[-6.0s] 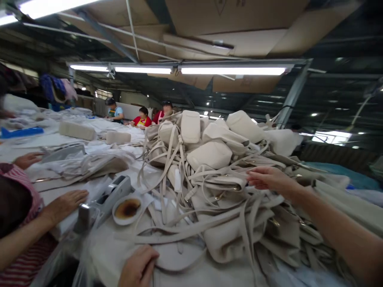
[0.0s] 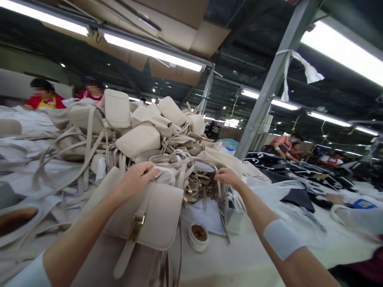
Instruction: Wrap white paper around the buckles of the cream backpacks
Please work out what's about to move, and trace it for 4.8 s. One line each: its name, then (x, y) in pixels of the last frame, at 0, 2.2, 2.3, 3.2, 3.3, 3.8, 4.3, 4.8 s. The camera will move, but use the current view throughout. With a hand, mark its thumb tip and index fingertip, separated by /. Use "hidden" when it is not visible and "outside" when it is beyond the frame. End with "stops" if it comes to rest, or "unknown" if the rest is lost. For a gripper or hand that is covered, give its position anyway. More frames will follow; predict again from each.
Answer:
cream backpack: (138, 223) (111, 257) (110, 257) (110, 278) (109, 279) (107, 285) stops
right hand: (213, 175)/(216, 176) (137, 200)/(149, 195) (139, 203)/(147, 198) (142, 213)/(145, 214) (140, 214)/(142, 213) (142, 218)/(145, 214) (144, 219)/(149, 216) (139, 214)/(138, 208)

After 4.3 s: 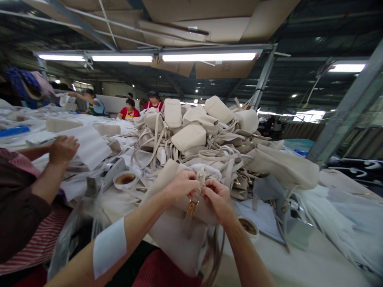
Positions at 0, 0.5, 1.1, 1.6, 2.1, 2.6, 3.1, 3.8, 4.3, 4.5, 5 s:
cream backpack: (181, 217) (180, 216) (181, 218) (180, 215) (182, 218) (185, 212) (184, 211) (180, 219) (175, 223) (175, 224) (178, 227)
white wrapping paper: hidden hidden hidden hidden hidden hidden (248, 211) (236, 233) (190, 206) (189, 209) (196, 201)
left hand: (198, 189)/(200, 187) (195, 187)/(199, 185) (197, 184)/(194, 179) (201, 182)/(201, 179) (202, 188)/(200, 187) (205, 184)/(200, 190) (203, 184)/(200, 190) (200, 182)/(195, 187) (195, 187)/(192, 185) (195, 190)/(191, 186) (185, 186)/(189, 187)
right hand: (201, 188)/(204, 188) (199, 183)/(196, 181) (200, 187)/(198, 187) (195, 199)/(194, 186) (191, 221)/(190, 214) (246, 224)/(244, 219) (240, 213)/(243, 209) (229, 208)/(225, 207) (196, 189)/(193, 184) (194, 184)/(191, 183) (196, 182)/(198, 183)

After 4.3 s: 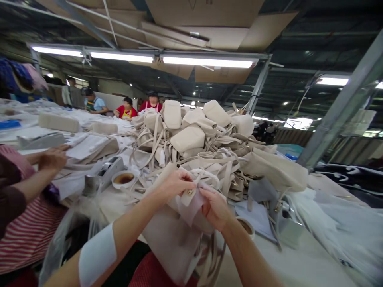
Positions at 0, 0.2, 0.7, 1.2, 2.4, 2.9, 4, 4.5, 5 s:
white wrapping paper: (191, 206) (191, 208) (198, 201) (193, 202) (200, 193) (198, 197) (200, 195) (201, 197) (209, 199)
left hand: (197, 187)/(192, 185) (196, 190)/(192, 186) (188, 186)/(190, 187) (190, 197)/(188, 193) (204, 190)/(195, 180) (198, 190)/(194, 182) (194, 185)/(196, 186) (198, 180)/(194, 184) (211, 186)/(206, 187)
right hand: (197, 189)/(194, 185) (196, 184)/(192, 183) (197, 182)/(198, 183) (197, 184)/(197, 187) (201, 180)/(200, 178) (201, 178)/(198, 180) unknown

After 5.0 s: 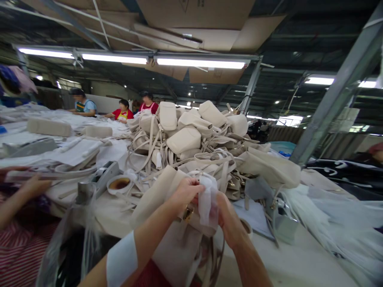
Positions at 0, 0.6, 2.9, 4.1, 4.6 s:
cream backpack: (174, 222) (169, 218) (171, 222) (177, 216) (177, 212)
white wrapping paper: (207, 201) (209, 200) (188, 206) stops
left hand: (208, 188)/(204, 189) (207, 189)/(205, 188) (193, 187)/(194, 188) (200, 189)/(196, 188) (202, 190)/(198, 190)
right hand: (215, 191)/(208, 190) (204, 204)/(208, 200) (195, 184)/(191, 187) (269, 214)/(264, 216) (284, 196)/(288, 196)

